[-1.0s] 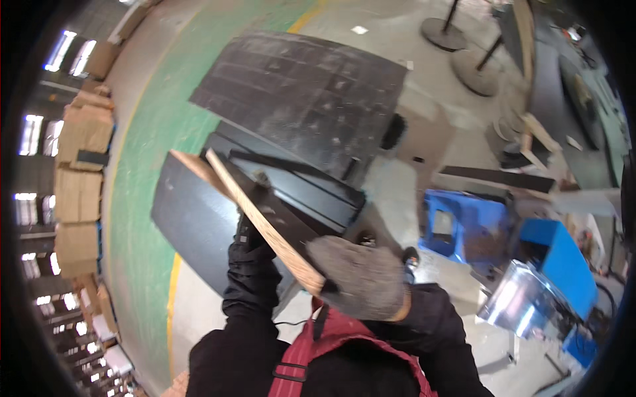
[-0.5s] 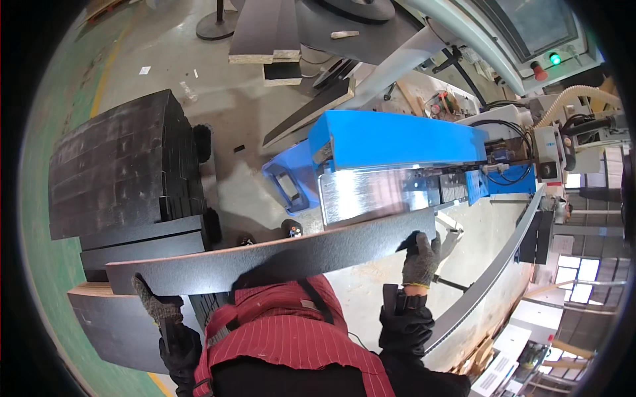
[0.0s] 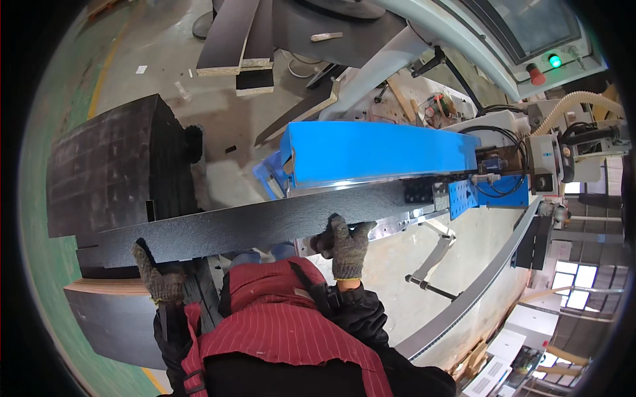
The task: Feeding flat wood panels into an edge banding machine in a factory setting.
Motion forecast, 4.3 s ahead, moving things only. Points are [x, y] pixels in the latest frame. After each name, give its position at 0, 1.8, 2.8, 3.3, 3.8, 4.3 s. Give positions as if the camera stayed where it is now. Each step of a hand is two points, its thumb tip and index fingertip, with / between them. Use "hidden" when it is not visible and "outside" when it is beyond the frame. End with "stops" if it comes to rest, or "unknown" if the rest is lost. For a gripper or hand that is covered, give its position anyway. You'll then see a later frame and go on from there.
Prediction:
long black laminated wood panel: [273, 222] [432, 202] hidden hidden hidden hidden
long black laminated wood panel: hidden hidden hidden [162, 271] [273, 265] [282, 214]
left hand: [166, 258]/[144, 243] [214, 276]/[205, 271] [207, 270]/[203, 268] [164, 273]/[174, 270] [143, 277]/[154, 268] [182, 248]/[187, 235]
right hand: [333, 219]/[357, 219] [425, 219]/[432, 201] [248, 255]/[250, 246] [212, 280]/[218, 267] [404, 251]/[408, 246] [346, 215]/[364, 211]

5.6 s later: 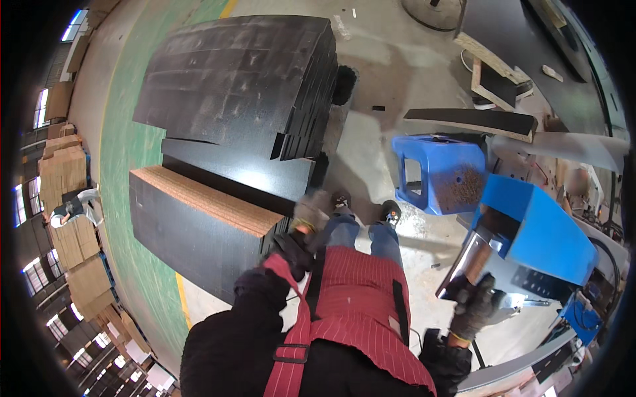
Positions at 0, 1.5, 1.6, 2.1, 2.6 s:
long black laminated wood panel: hidden [369, 278] [398, 285] [430, 247] [463, 253]
left hand: [332, 210]/[332, 197] [233, 217]/[242, 207] [231, 211]/[242, 203] [285, 219]/[298, 205] [247, 208]/[235, 186]
right hand: [493, 278]/[494, 276] [468, 350]/[476, 321] [518, 327]/[519, 316] [475, 270]/[481, 271] [515, 273]/[509, 279]

